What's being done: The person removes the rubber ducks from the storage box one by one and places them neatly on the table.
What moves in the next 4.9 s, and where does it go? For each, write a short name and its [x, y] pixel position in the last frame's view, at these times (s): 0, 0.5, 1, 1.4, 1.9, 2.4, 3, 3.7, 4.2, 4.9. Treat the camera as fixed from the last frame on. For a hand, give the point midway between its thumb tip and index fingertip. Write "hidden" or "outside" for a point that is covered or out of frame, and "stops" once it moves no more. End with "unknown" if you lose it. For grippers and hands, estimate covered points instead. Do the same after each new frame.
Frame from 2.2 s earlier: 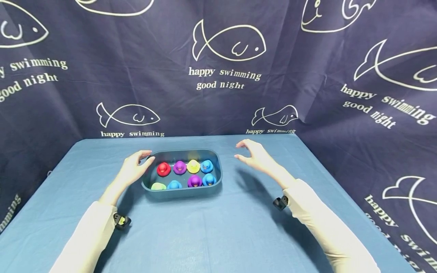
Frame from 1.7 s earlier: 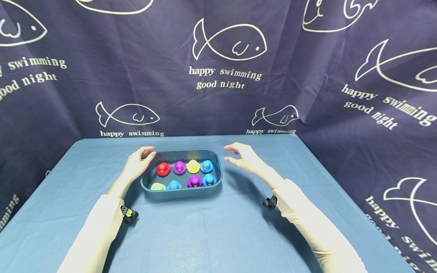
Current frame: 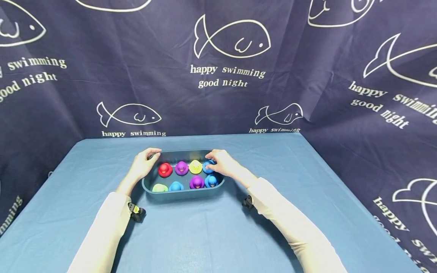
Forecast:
blue rubber duck: [208, 168] [208, 168] [207, 166] [207, 165] [207, 165] [208, 165] [211, 161] [221, 158] [226, 156] [231, 163]
right hand: [210, 162] [208, 165] [209, 166] [208, 166] [208, 163] [210, 165] [213, 161] [224, 157] [231, 155] [235, 162]

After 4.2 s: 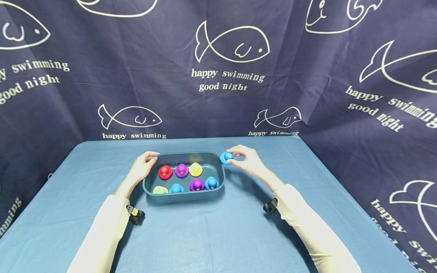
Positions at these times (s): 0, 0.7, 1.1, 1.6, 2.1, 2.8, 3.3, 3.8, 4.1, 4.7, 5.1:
blue rubber duck: [227, 158] [231, 165] stops
right hand: [231, 157] [235, 164] [235, 166] [236, 167] [236, 168] [236, 165] [234, 162] [226, 158] [219, 158] [208, 160] [203, 161]

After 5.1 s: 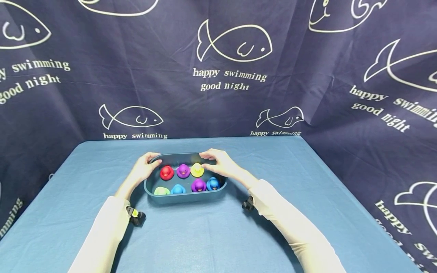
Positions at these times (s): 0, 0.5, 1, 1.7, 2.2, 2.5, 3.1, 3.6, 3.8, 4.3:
right hand: [205, 162] [199, 164] [199, 165] [200, 167] [200, 169] [200, 169] [201, 170] [200, 166] [200, 164] [203, 166]

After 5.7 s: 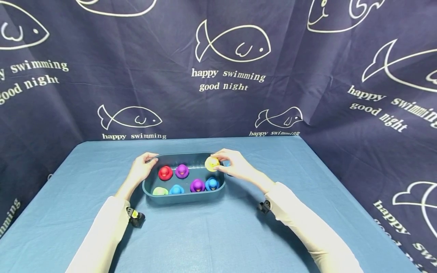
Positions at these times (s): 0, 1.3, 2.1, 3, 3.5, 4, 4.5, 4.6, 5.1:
yellow rubber duck: [212, 164] [226, 160] [236, 162] [240, 162] [243, 164] stops
right hand: [216, 163] [231, 160] [240, 162] [247, 162] [249, 163] [249, 165] stops

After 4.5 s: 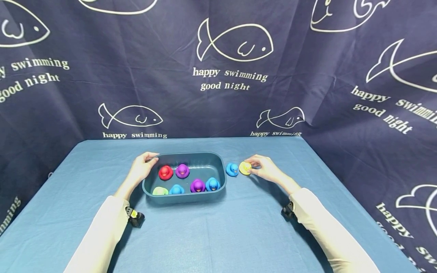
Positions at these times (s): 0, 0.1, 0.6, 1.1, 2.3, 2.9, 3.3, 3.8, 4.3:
right hand: [251, 167] [251, 167] [251, 167] [251, 161] [229, 159] [214, 162] [203, 165] [193, 165] [184, 165]

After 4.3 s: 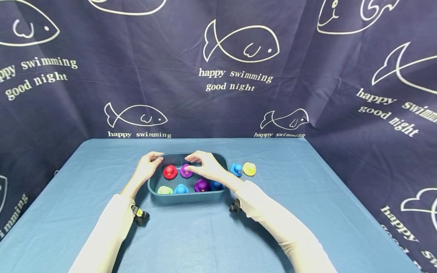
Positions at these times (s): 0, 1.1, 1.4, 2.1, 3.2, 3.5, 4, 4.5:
purple rubber duck: [186, 171] [187, 171] [186, 171] [187, 173] [186, 172] [187, 171] [190, 171] [195, 172]
right hand: [189, 165] [188, 169] [188, 171] [189, 173] [188, 171] [189, 169] [192, 171] [198, 171]

